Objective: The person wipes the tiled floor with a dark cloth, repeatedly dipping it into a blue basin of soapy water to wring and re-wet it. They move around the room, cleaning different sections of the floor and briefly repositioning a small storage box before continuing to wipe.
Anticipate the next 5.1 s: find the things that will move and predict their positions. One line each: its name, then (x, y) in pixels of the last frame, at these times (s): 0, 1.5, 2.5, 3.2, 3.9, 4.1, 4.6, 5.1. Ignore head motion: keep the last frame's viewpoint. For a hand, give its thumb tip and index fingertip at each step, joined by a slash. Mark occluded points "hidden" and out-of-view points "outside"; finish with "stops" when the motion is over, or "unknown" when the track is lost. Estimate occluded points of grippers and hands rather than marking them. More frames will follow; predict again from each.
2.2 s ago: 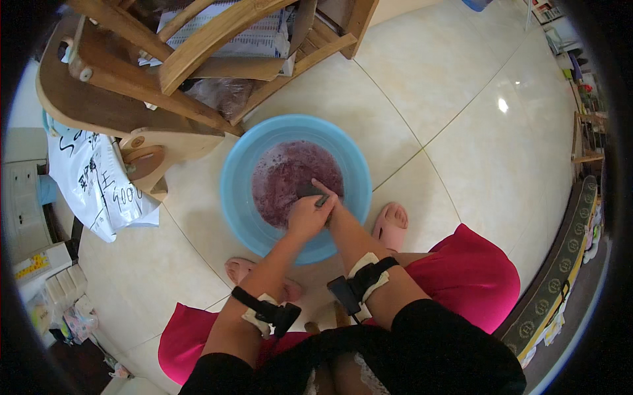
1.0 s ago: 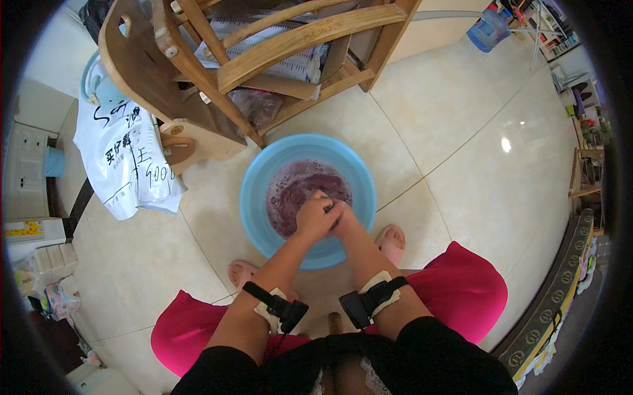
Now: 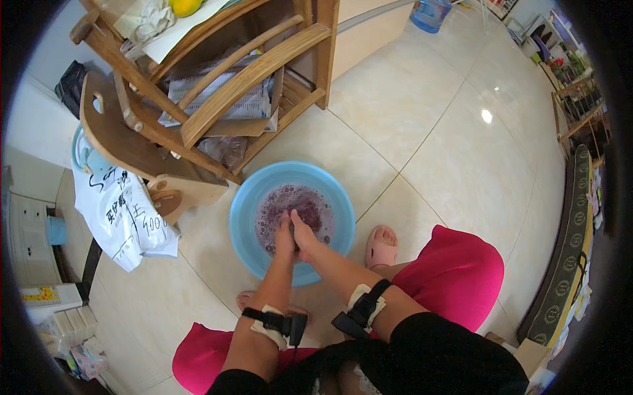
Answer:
dark gray cloth: (292, 227) hidden (297, 200) (264, 163) (136, 313) (146, 352) outside (199, 388)
left hand: (284, 213)/(289, 209) (285, 216)/(292, 216) (286, 222)/(275, 206) (111, 323)/(108, 315) outside outside outside outside
right hand: (295, 212)/(285, 221) (292, 215)/(282, 220) (298, 205)/(300, 190) (239, 157)/(245, 152) (127, 319)/(129, 314) (142, 360)/(143, 355) outside outside/(199, 391)

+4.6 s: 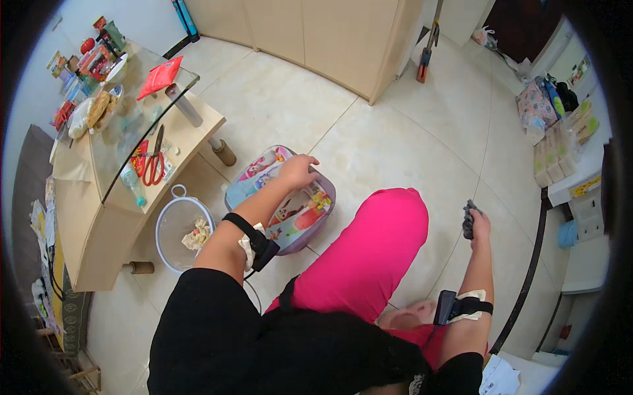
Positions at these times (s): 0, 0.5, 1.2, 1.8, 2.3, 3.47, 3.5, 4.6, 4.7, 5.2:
dark gray cloth: (468, 220) (460, 213) (451, 194) (452, 233) (456, 264) (426, 205) (423, 203) (301, 30) (295, 25) outside
purple storage box with cartoon lid: (281, 201) (277, 202) (279, 208) (372, 150) (417, 109) stops
small wooden stool with blue seat: hidden hidden hidden hidden hidden hidden hidden (178, 255) (155, 213) outside
left hand: (318, 178)/(317, 166) (325, 222)/(329, 199) (261, 235)/(253, 234) (362, 168)/(355, 171) (409, 135)/(392, 129) (263, 331)/(264, 329) (263, 332)/(264, 330) (173, 298)/(168, 299) (143, 254)/(135, 256) outside
right hand: (472, 209)/(471, 210) (461, 202)/(459, 205) (450, 182)/(449, 186) (453, 225)/(452, 226) (460, 256)/(459, 257) (428, 196)/(426, 198) (423, 194)/(422, 195) (291, 24)/(297, 31) (284, 21)/(289, 27) outside

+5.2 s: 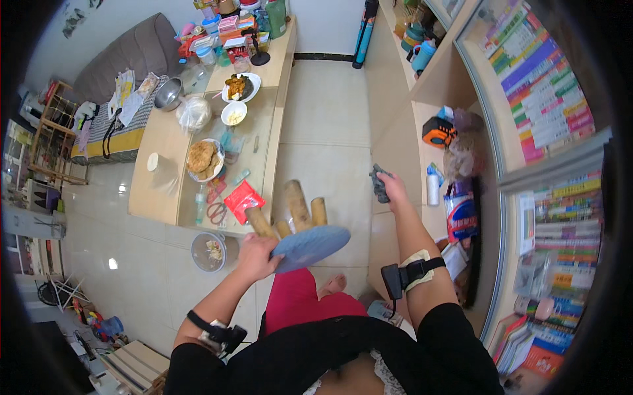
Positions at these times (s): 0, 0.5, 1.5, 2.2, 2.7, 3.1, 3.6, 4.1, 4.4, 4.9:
dark gray cloth: (379, 184) (374, 107) (355, 106) (344, 76) (340, 75) (346, 71) (343, 67) (329, 60) (334, 57) (337, 63)
small wooden stool with blue seat: (300, 235) (331, 129) (330, 179) hidden hidden hidden hidden hidden hidden hidden
left hand: (281, 259)/(277, 250) (325, 138)/(323, 134) (334, 175)/(333, 177) (334, 115)/(332, 113) (339, 70)/(338, 72) (345, 63)/(344, 64) (329, 45)/(327, 47) (322, 41)/(320, 41) (321, 49)/(321, 46) (316, 47)/(315, 44)
right hand: (377, 173)/(377, 176) (372, 97)/(373, 101) (352, 102)/(355, 105) (344, 70)/(343, 73) (343, 73)/(342, 68) (353, 67)/(349, 61) (355, 73)/(355, 68) (345, 69)/(343, 70) (346, 70)/(350, 69) (352, 63)/(356, 63)

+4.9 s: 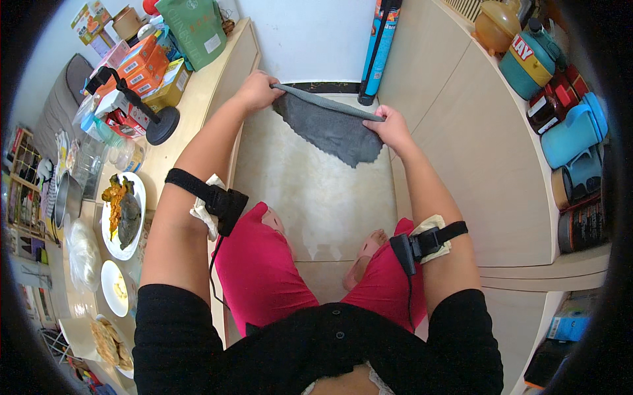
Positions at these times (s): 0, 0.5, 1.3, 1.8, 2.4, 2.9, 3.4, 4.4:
dark gray cloth: (329, 125) (318, 151) (281, 147) (267, 145) (210, 188) (234, 147) (217, 160) (228, 151)
left hand: (280, 91)/(280, 84) (285, 133)/(280, 131) (276, 141)/(264, 128) (277, 146)/(269, 131) (209, 183)/(198, 186) (243, 140)/(231, 133) (223, 147)/(208, 154) (237, 138)/(226, 136)
right hand: (362, 124)/(371, 121) (353, 147)/(350, 145) (319, 151)/(324, 133) (329, 162)/(330, 144) (335, 168)/(336, 154) (319, 156)/(319, 141) (329, 166)/(329, 152) (326, 160)/(326, 147)

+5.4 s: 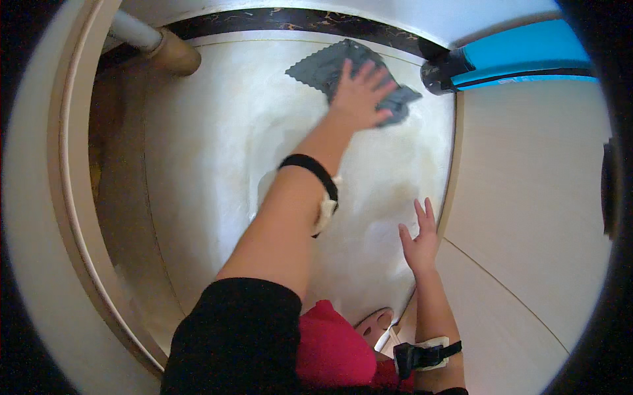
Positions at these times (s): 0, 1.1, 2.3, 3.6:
dark gray cloth: (353, 81) (323, 90) (309, 117) (361, 171)
left hand: (388, 113)/(392, 83) (382, 102)/(370, 73) (318, 135)/(308, 104) (340, 213)/(367, 189)
right hand: (401, 229)/(417, 202) (390, 232)/(411, 209) (400, 219)/(417, 198) (385, 169)/(408, 143)

